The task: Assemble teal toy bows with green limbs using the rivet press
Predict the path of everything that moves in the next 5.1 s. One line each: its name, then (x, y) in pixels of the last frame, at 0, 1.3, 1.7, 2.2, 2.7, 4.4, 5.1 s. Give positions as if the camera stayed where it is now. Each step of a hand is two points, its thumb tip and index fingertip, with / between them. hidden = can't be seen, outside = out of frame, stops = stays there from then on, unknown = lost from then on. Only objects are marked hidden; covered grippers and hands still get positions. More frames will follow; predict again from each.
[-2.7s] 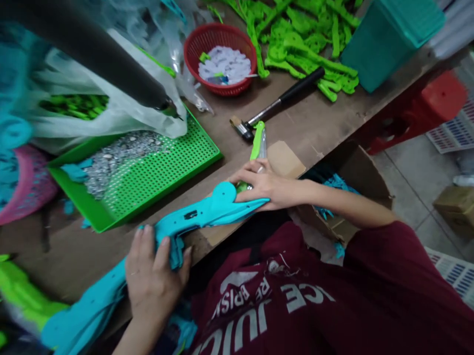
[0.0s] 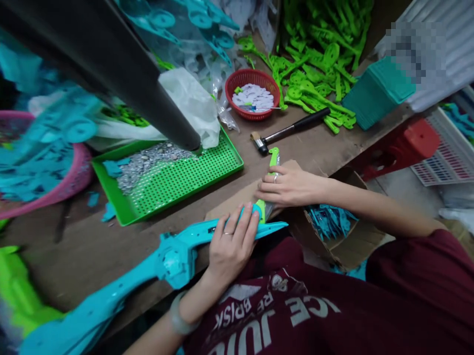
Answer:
teal toy bow with green limbs: (174, 258) (167, 251) (175, 251) (177, 253) (159, 254) (171, 253) (162, 255)
gray electric screwdriver: (122, 69) (179, 72) (167, 55) (209, 186) (157, 49) (93, 91) (98, 74)
left hand: (256, 231)/(259, 210) (195, 278)/(200, 251) (195, 274)/(203, 251) (205, 272)/(203, 259) (185, 280)/(197, 254) (198, 276)/(200, 256) (187, 276)/(193, 255)
right hand: (269, 204)/(257, 197) (53, 144)/(70, 132) outside/(15, 120) (59, 308)/(34, 287) outside/(9, 178) outside outside

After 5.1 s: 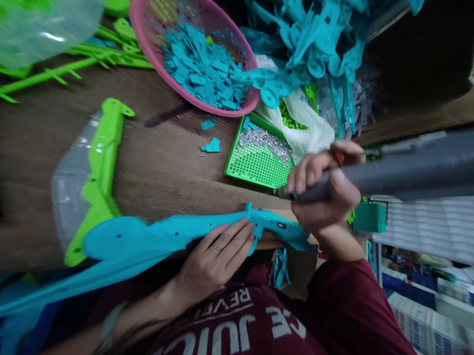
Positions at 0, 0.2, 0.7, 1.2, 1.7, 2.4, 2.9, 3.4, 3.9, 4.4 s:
teal toy bow with green limbs: (244, 220) (248, 222) (246, 224) (241, 237) (243, 243) (240, 238) (238, 240) (242, 234) stops
gray electric screwdriver: (389, 174) (374, 268) (336, 306) (364, 160) (364, 160) (364, 160) (364, 160) (388, 171) (381, 177) (354, 145)
left hand: (243, 250)/(255, 236) (244, 250)/(255, 239) (243, 254)/(256, 239) (62, 332)/(49, 309) (91, 348)/(98, 295) (114, 336)/(109, 318) (114, 294)/(101, 285) unknown
right hand: (321, 174)/(334, 152) (289, 272)/(295, 226) (265, 297)/(269, 285) unknown

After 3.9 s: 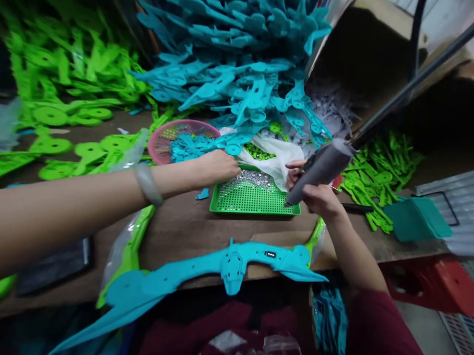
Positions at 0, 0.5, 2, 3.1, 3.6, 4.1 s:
teal toy bow with green limbs: (231, 262) (231, 262) (241, 278) (233, 259) (236, 264) (237, 263)
gray electric screwdriver: (320, 172) (297, 153) (294, 143) (341, 152) (334, 186) (327, 224)
left hand: (229, 172)/(228, 182) (235, 173)/(238, 182) (277, 250)/(270, 254) (267, 265)/(272, 262) (259, 275)/(271, 273) (257, 281)/(270, 274)
right hand: (302, 191)/(289, 166) (267, 158)/(272, 143) (270, 162)/(272, 158) (296, 169)/(301, 164) unknown

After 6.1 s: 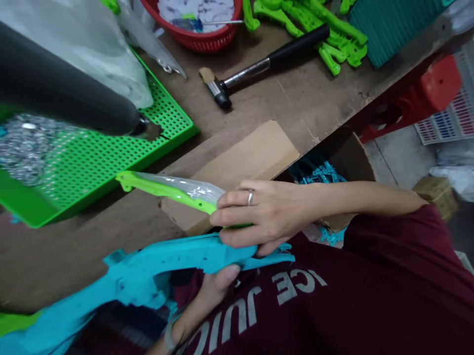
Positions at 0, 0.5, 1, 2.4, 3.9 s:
teal toy bow with green limbs: (130, 278) (140, 261) (122, 273) (108, 274) outside
right hand: (250, 250)/(225, 239) (243, 205)/(218, 216) (233, 206)/(227, 208) (55, 53)/(68, 29) unknown

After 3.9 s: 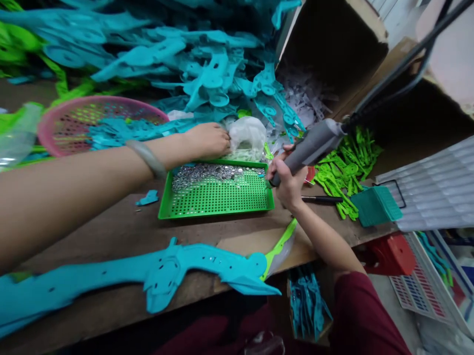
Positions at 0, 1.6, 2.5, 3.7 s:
teal toy bow with green limbs: (163, 270) (172, 264) (170, 289) (170, 289)
gray electric screwdriver: (307, 151) (312, 246) (335, 157) (329, 142)
left hand: (236, 146)/(229, 148) (253, 288)/(267, 277) (248, 204)/(251, 201) (254, 182)/(249, 181)
right hand: (277, 160)/(283, 151) (262, 254)/(272, 232) (318, 157)/(306, 132) (307, 139)/(302, 134)

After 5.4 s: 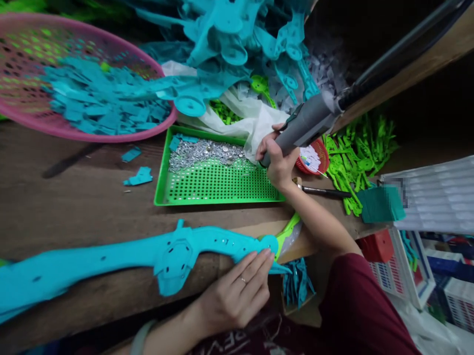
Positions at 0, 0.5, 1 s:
gray electric screwdriver: (302, 126) (332, 253) (344, 208)
left hand: (265, 293)/(276, 284) (260, 294)/(278, 294) (263, 291)/(279, 286)
right hand: (269, 132)/(275, 126) (262, 264)/(265, 227) (268, 216)/(270, 191)

